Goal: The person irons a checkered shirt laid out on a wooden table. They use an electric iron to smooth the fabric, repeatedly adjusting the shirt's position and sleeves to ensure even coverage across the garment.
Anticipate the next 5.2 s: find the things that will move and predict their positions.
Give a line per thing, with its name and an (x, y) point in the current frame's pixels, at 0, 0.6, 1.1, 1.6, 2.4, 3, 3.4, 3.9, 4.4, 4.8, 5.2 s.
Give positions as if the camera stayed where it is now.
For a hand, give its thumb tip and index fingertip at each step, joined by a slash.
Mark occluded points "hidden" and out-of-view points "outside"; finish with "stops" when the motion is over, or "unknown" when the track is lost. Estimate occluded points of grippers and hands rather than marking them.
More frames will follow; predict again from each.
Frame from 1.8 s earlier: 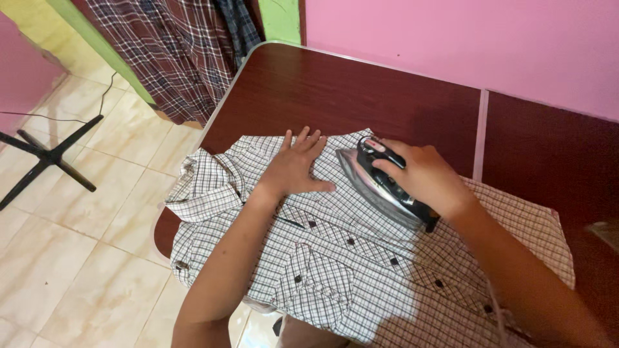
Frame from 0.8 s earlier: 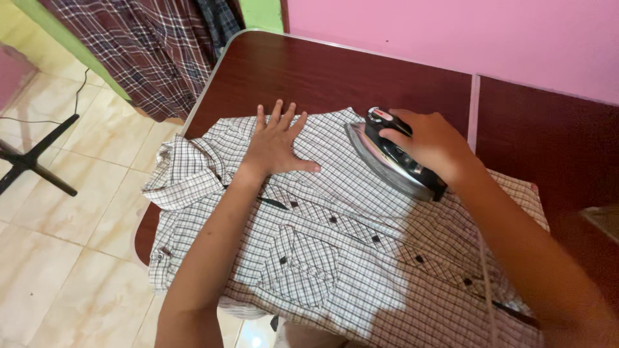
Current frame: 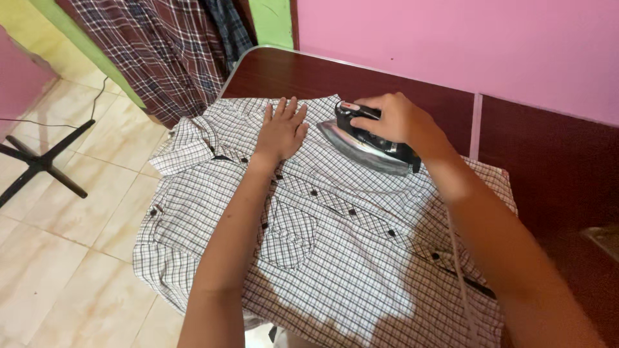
black and silver electric iron: (368, 141) (376, 182) (381, 163) (381, 196) (399, 204) (407, 205) (406, 203) (408, 208) (406, 216) (436, 175) (384, 159)
white checkered shirt: (319, 199) (318, 199) (318, 199) (318, 199) (318, 199) (318, 199) (318, 199) (318, 199) (318, 199) (309, 197) (297, 195)
left hand: (305, 125)/(303, 107) (308, 125)/(305, 106) (308, 124)/(306, 105) (309, 124)/(306, 105) (309, 126)/(305, 106) (308, 127)/(305, 107) (307, 126)/(304, 107) (307, 126)/(305, 106) (306, 126)/(302, 104) (290, 125)/(285, 103) (311, 127)/(315, 110)
right hand: (355, 124)/(352, 107) (364, 176)/(354, 151) (364, 147)/(367, 126) (370, 186)/(366, 162) (389, 198)/(379, 175) (405, 212)/(391, 185) (398, 201)/(388, 177) (404, 209)/(391, 184) (406, 222)/(393, 196) (442, 161)/(443, 133) (379, 139)/(378, 118)

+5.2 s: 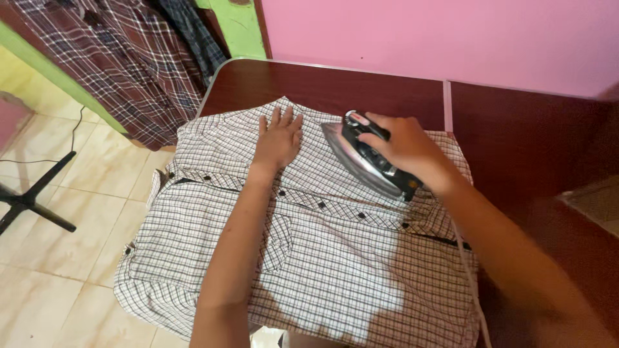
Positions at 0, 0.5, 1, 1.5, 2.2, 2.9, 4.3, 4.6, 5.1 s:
black and silver electric iron: (370, 157) (366, 151) (378, 166) (382, 184) (378, 202) (407, 156) (408, 185) (406, 188) (410, 180)
left hand: (296, 133)/(298, 115) (305, 134)/(297, 116) (306, 134)/(298, 114) (309, 134)/(300, 113) (311, 134)/(301, 114) (301, 132)/(291, 113) (326, 152)/(321, 128) stops
right hand: (364, 137)/(360, 117) (353, 123)/(361, 112) (369, 142)/(374, 127) (369, 166)/(364, 147) (374, 202)/(355, 178) (407, 136)/(404, 111) (401, 168)/(402, 145) (400, 174)/(398, 151) (402, 166)/(402, 143)

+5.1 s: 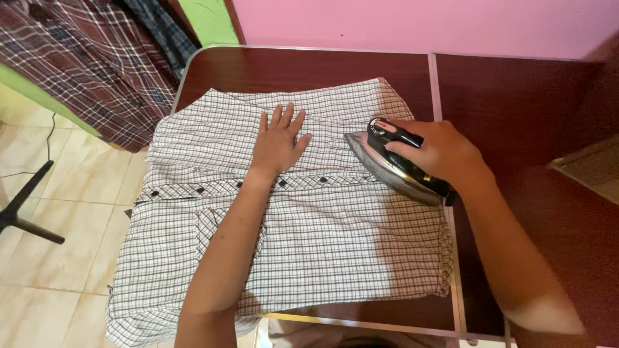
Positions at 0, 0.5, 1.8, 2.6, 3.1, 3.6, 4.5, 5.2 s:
black and silver electric iron: (398, 162) (393, 165) (395, 168) (453, 144) (406, 125) (426, 127) (377, 125) (355, 122)
left hand: (310, 136)/(302, 112) (305, 134)/(299, 111) (306, 137)/(296, 109) (310, 143)/(295, 110) (312, 147)/(295, 110) (312, 146)/(295, 109) (315, 153)/(289, 103) (319, 159)/(287, 102)
right hand: (388, 148)/(387, 124) (383, 148)/(379, 120) (382, 144)/(382, 125) (453, 131)/(450, 102) (403, 110)/(397, 92) (420, 114)/(415, 93) (371, 112)/(365, 92) (344, 106)/(342, 87)

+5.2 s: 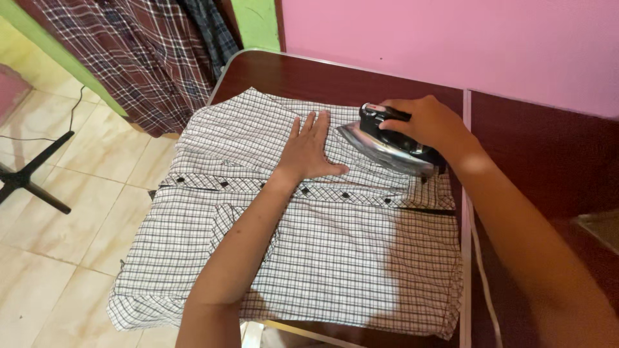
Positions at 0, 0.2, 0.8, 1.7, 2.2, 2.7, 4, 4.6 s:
black and silver electric iron: (390, 142) (393, 139) (396, 138) (365, 153) (358, 168) (373, 148) (509, 111) (503, 119)
left hand: (346, 172)/(323, 113) (344, 153)/(328, 118) (308, 129)/(289, 105) (298, 125)/(289, 104) (288, 122)/(279, 101) (291, 123)/(281, 102) (286, 132)/(274, 109) (283, 129)/(273, 107)
right hand: (381, 125)/(381, 107) (383, 118)/(385, 99) (388, 117)/(389, 99) (355, 134)/(354, 120) (346, 161)/(337, 136) (360, 122)/(370, 104) (497, 133)/(489, 143) (520, 154)/(495, 142)

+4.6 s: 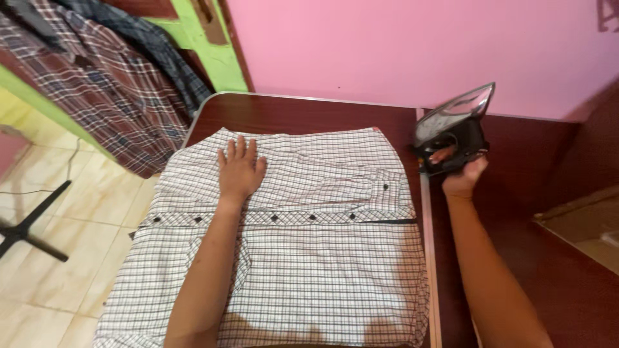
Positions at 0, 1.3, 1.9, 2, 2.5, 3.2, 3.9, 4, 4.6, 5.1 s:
black and silver electric iron: (454, 130) (433, 132) stops
white checkered shirt: (259, 226) (253, 226) (267, 209) (266, 211) (280, 223) (294, 256) (289, 236) (292, 232) (289, 241) (294, 244)
left hand: (262, 160)/(250, 141) (229, 224)/(190, 205) (256, 176)/(230, 151) (261, 170)/(240, 146) (342, 214)/(350, 187) (279, 250)/(253, 216) (299, 206)/(303, 171) (305, 203)/(309, 168) (230, 222)/(200, 200) (209, 234)/(175, 216)
right hand: (475, 160)/(455, 152) (351, 187)/(351, 183) (343, 221)/(365, 188) (334, 249)/(360, 211) outside/(262, 339) (360, 194)/(362, 167) (396, 253)/(417, 238) (397, 257)/(417, 240) (306, 172)/(309, 159) (292, 156)/(305, 133)

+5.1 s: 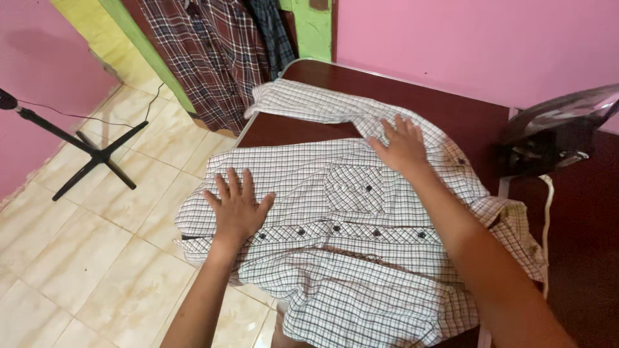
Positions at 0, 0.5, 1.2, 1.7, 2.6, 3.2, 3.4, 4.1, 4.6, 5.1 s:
black and silver electric iron: (553, 133) (553, 133) (553, 133) (553, 133) (553, 133) (553, 133) (553, 133) outside outside outside
white checkered shirt: (348, 228) (356, 237) (351, 246) (352, 236) (352, 243) (349, 252) (349, 252) (353, 252) (351, 250) (347, 246)
left hand: (272, 196)/(244, 172) (285, 228)/(253, 202) (365, 139)/(358, 116) (295, 123)/(292, 107) (341, 128)/(342, 116) (403, 187)/(388, 155) (406, 186)/(392, 155) (450, 172)/(458, 144) (473, 196)/(480, 172) (474, 224)/(485, 214)
right hand: (367, 140)/(383, 120) (369, 147)/(390, 119) (399, 214)/(431, 187) (401, 192)/(408, 163) (400, 197)/(408, 167) (472, 218)/(481, 231) (525, 205)/(557, 210) outside/(612, 182) outside outside

